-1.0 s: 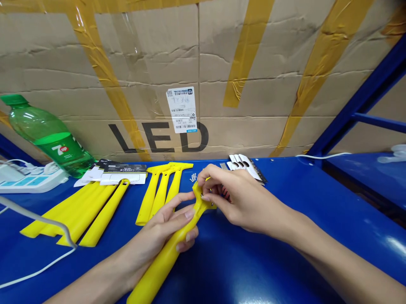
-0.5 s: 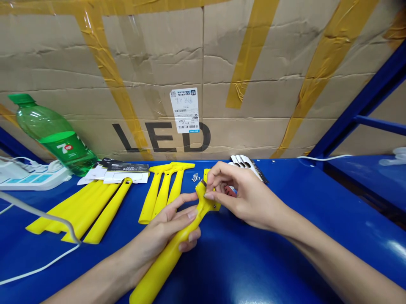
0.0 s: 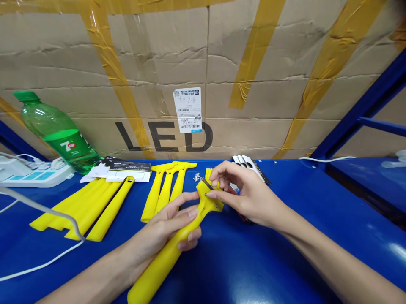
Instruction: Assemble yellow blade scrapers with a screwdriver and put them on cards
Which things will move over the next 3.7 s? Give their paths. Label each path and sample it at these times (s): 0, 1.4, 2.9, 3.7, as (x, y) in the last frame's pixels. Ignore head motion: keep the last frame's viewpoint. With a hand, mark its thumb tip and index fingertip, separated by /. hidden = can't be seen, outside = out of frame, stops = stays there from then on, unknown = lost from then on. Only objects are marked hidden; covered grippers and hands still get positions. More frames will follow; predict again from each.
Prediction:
yellow blade scraper: (176, 243) (164, 230) (163, 234) (166, 234)
red and black screwdriver: hidden (244, 172) (255, 189) (247, 191)
left hand: (202, 208)/(200, 197) (183, 197)/(181, 183) (183, 195)/(178, 184) (184, 194)/(178, 185)
right hand: (211, 192)/(212, 184) (247, 181)/(244, 172) (264, 187)/(258, 184) (254, 186)/(252, 176)

